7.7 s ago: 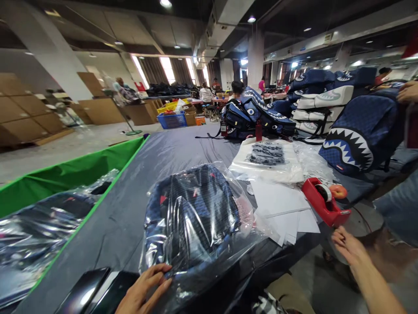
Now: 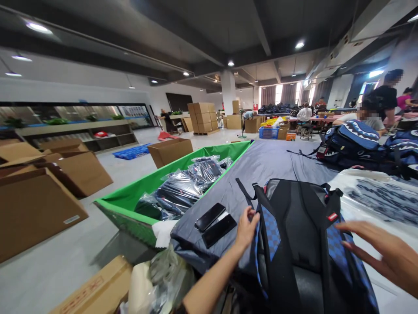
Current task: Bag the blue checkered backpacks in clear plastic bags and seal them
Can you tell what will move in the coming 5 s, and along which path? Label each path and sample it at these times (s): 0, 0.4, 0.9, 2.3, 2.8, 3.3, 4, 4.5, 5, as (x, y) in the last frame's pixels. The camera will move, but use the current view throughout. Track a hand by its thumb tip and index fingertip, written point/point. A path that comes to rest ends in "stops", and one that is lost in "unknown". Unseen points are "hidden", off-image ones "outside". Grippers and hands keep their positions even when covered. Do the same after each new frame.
blue checkered shark backpack: (302, 244) (292, 237) (283, 218) (292, 222) (289, 220) (289, 216) (285, 224) (279, 216) (280, 225)
left hand: (259, 215)/(253, 210) (266, 184)/(263, 183) (247, 181)/(245, 184) (275, 185)/(274, 184) (314, 202)/(318, 202) (320, 202)/(319, 191) unknown

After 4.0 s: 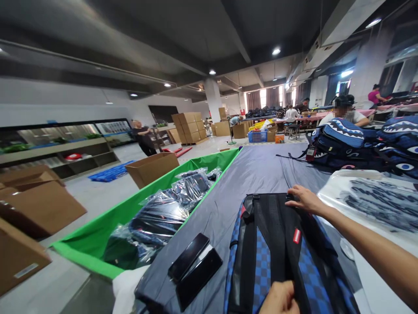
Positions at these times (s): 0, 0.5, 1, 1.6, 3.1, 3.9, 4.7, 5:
blue checkered shark backpack: (281, 255) (273, 239) (276, 252) (282, 263) (277, 247) (275, 245) (280, 262) (278, 257)
right hand: (285, 201)/(289, 197) (282, 205)/(281, 196) (283, 210)/(283, 202) (283, 213)/(285, 212) (276, 253)/(272, 236) (284, 313)/(279, 311) (285, 230)/(282, 217) (292, 212)/(289, 208)

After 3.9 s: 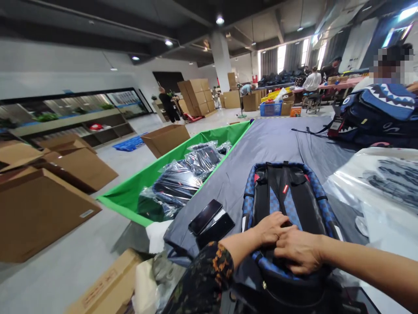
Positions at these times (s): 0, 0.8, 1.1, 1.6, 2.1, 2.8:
blue checkered shark backpack: (285, 218) (289, 233) (287, 227) (289, 217) (289, 217) (277, 204)
clear plastic bag: hidden hidden (414, 196) (404, 186) (406, 185) (279, 215)
left hand: (287, 235)/(295, 230) (290, 233)/(279, 208) (305, 225)/(299, 202) (303, 226)/(298, 203) (302, 224)/(300, 203) (265, 220)/(260, 226)
right hand: (291, 273)/(285, 270) (296, 205)/(293, 194) (306, 189)/(302, 185) (341, 193)/(345, 201) outside (270, 206)/(270, 210)

